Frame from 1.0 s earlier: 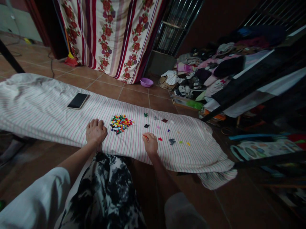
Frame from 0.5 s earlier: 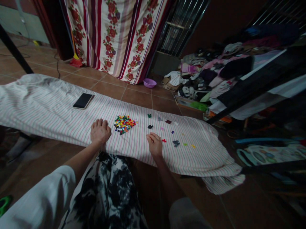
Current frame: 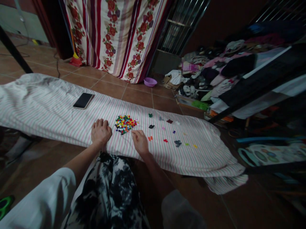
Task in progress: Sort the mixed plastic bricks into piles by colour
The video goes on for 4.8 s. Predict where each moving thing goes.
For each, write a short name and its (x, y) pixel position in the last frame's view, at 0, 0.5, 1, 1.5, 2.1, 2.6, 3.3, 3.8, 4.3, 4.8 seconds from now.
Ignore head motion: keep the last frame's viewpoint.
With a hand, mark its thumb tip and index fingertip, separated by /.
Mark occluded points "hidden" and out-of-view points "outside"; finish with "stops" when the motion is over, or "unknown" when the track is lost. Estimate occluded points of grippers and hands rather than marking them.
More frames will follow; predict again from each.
orange brick: hidden hidden (127, 132) (131, 132) (152, 138) stops
dark grey brick: hidden hidden hidden hidden hidden hidden hidden hidden (131, 131) (152, 136)
left hand: (108, 127)/(108, 122) (108, 127)/(108, 123) (108, 127)/(108, 123) (108, 126)/(108, 122) (108, 127)/(108, 122) (113, 135)/(106, 126) (119, 142)/(106, 126) stops
right hand: (134, 134)/(131, 131) (130, 133)/(127, 130) (128, 133)/(127, 132) (133, 134)/(132, 132) (154, 140)/(150, 137) (155, 141)/(150, 135) (157, 137)/(155, 134) (135, 133)/(132, 131) (130, 132)/(128, 131) unknown

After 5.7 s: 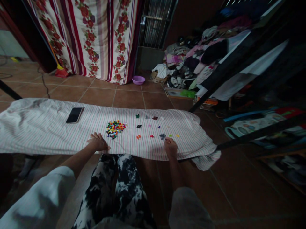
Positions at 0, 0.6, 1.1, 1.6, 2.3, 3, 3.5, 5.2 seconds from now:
right hand: (167, 142)/(165, 139) (162, 139)/(165, 136) (163, 138)/(163, 134) (162, 137)/(163, 135) (160, 135)/(160, 134) (157, 131)/(156, 129) (123, 133)/(120, 130) unknown

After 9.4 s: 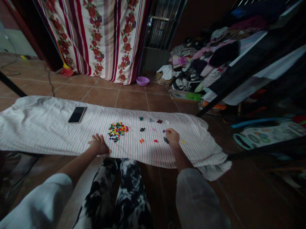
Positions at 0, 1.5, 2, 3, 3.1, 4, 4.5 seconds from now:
black brick: hidden hidden hidden hidden hidden (127, 130) (143, 129)
right hand: (168, 133)/(165, 131) (165, 130)/(162, 128) (134, 132)/(131, 131) (129, 133)/(128, 131) (129, 133)/(128, 131) (130, 131)/(129, 129) (145, 128)/(143, 128)

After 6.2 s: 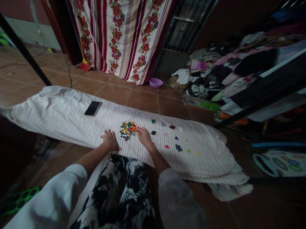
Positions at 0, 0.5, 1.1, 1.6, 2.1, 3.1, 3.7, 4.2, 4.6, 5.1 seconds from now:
small plastic brick: hidden hidden (132, 129) (138, 131) (168, 139) (175, 144) (175, 140) (175, 138) hidden hidden
right hand: (138, 132)/(135, 131) (131, 133)/(128, 131) (133, 131)/(130, 129) (140, 133)/(137, 131) (168, 140)/(166, 138) (175, 147)/(173, 145) (175, 142)/(173, 140) (176, 141)/(172, 138) (163, 136)/(160, 134) (136, 137)/(133, 134)

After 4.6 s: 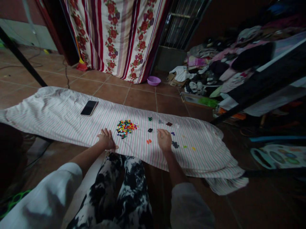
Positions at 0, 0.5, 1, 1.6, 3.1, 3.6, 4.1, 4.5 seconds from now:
dark green brick: hidden hidden hidden (132, 134) (152, 118) (151, 118) stops
right hand: (160, 133)/(156, 131) (133, 135)/(130, 132) (132, 134)/(131, 132) (132, 134)/(131, 134) (153, 120)/(152, 118) (153, 119)/(151, 118) (131, 131)/(129, 130) (128, 137)/(126, 135)

